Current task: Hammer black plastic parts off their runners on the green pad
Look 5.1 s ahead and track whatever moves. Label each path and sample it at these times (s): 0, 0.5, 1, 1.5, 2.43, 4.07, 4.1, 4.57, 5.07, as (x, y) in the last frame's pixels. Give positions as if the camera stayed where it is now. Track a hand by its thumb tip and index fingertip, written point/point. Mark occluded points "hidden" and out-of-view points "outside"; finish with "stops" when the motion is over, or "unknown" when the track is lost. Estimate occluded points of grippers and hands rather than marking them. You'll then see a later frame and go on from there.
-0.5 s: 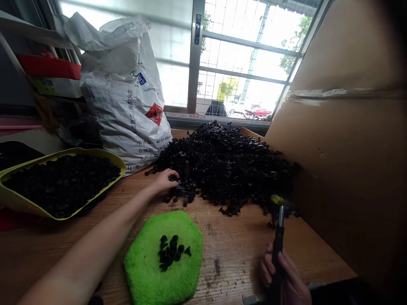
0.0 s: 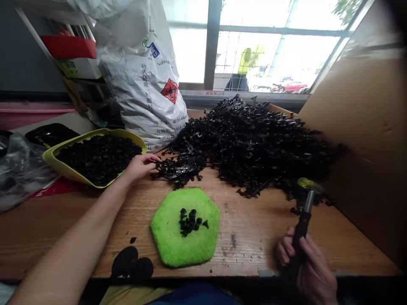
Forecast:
yellow-tipped hammer with black handle: (303, 225) (299, 225) (296, 229) (297, 226) (294, 224) (292, 226) (292, 226) (286, 229) (283, 228)
black plastic runner: hidden hidden hidden hidden hidden (137, 206) (137, 206) (130, 204) (153, 209)
small round black plastic cap: hidden hidden (185, 217) (182, 208) stops
left hand: (157, 166)/(160, 161) (145, 180)/(141, 159) (174, 219)/(185, 218) (160, 212)/(165, 210) (178, 174)/(182, 169) (128, 207)/(136, 202) (128, 207)/(136, 201) (135, 209)/(132, 203) (157, 206)/(157, 202)
right hand: (299, 238)/(293, 235) (293, 238)/(288, 235) (291, 239)/(287, 237) (290, 240)/(286, 236) (290, 238)/(284, 235) unknown

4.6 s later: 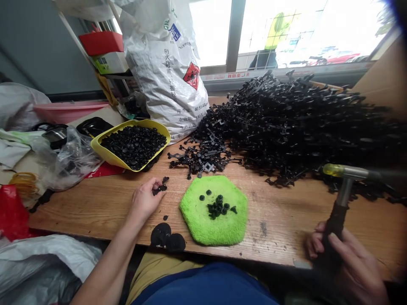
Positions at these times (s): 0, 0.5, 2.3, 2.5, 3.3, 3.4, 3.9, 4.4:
yellow-tipped hammer with black handle: (336, 220) (330, 220) hidden (272, 203) (243, 203) (243, 203) (251, 192) (236, 205)
black plastic runner: (161, 186) (183, 190) (190, 197) (193, 193) stops
left hand: (166, 191)/(162, 185) (187, 189)/(185, 185) (195, 193)/(189, 186) (196, 190)/(190, 184) (200, 190)/(193, 184) stops

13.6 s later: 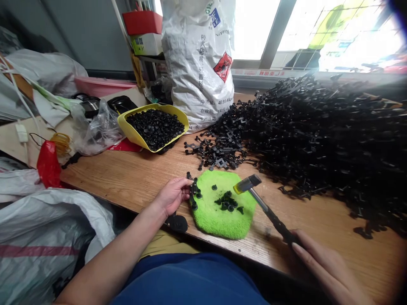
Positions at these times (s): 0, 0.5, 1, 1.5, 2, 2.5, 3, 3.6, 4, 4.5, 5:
yellow-tipped hammer with black handle: (272, 217) (251, 207) (240, 205) (233, 206) (259, 203) (259, 205) (258, 192) (249, 194) (246, 194) (273, 204) (305, 215)
black plastic runner: (193, 191) (194, 191) (194, 190) (194, 192) (201, 187) (206, 187) (206, 188) (207, 188) (205, 190) (161, 195) hidden
left hand: (194, 182)/(194, 184) (194, 182)/(193, 184) (195, 182)/(192, 184) (197, 183)/(192, 184) (207, 182)/(202, 185) (215, 184)/(210, 185) (215, 184)/(209, 185) (216, 184)/(207, 185) (215, 184)/(208, 186) (175, 189)/(178, 191) unknown
right hand: (302, 248)/(285, 235) (275, 234)/(264, 229) (266, 231)/(256, 224) (260, 230)/(258, 234) (274, 227)/(265, 224) (277, 228)/(268, 228) (275, 217)/(269, 219) (271, 213)/(265, 214) (267, 214)/(264, 214) unknown

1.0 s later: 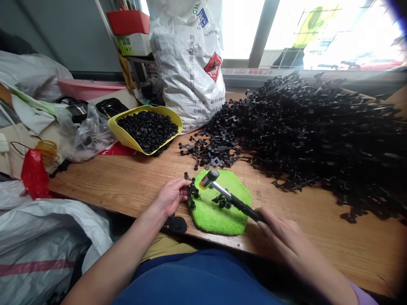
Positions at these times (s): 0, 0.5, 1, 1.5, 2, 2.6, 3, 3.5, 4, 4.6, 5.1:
yellow-tipped hammer with black handle: (237, 202) (230, 203) (254, 199) (254, 200) (253, 188) (245, 191) (242, 191) (267, 199) (297, 207) (300, 205) (300, 205)
black plastic runner: (191, 191) (191, 192) (198, 188) (203, 187) (203, 188) (204, 188) (202, 190) (158, 198) hidden hidden hidden
black plastic runner: hidden hidden hidden hidden hidden hidden hidden (189, 151) (189, 151) (197, 146) (176, 175)
left hand: (191, 183)/(189, 185) (193, 183)/(188, 185) (203, 182)/(199, 186) (212, 183)/(206, 185) (212, 183)/(205, 185) (212, 183)/(204, 185) (211, 183)/(205, 186) (172, 191)/(175, 192) unknown
right hand: (262, 225)/(252, 219) (257, 224)/(255, 229) (269, 220)/(261, 218) (272, 222)/(264, 222) (270, 211)/(264, 213) (266, 208)/(261, 209) (263, 209)/(260, 209) unknown

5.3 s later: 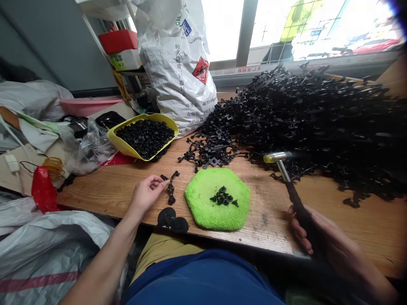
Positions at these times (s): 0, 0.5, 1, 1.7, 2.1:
black plastic runner: (170, 186) (174, 179) (172, 180) (172, 180) (188, 179)
left hand: (171, 185)/(166, 182) (180, 184)/(177, 176) (224, 190)/(219, 190) (168, 172)/(168, 168) (190, 183)/(190, 181)

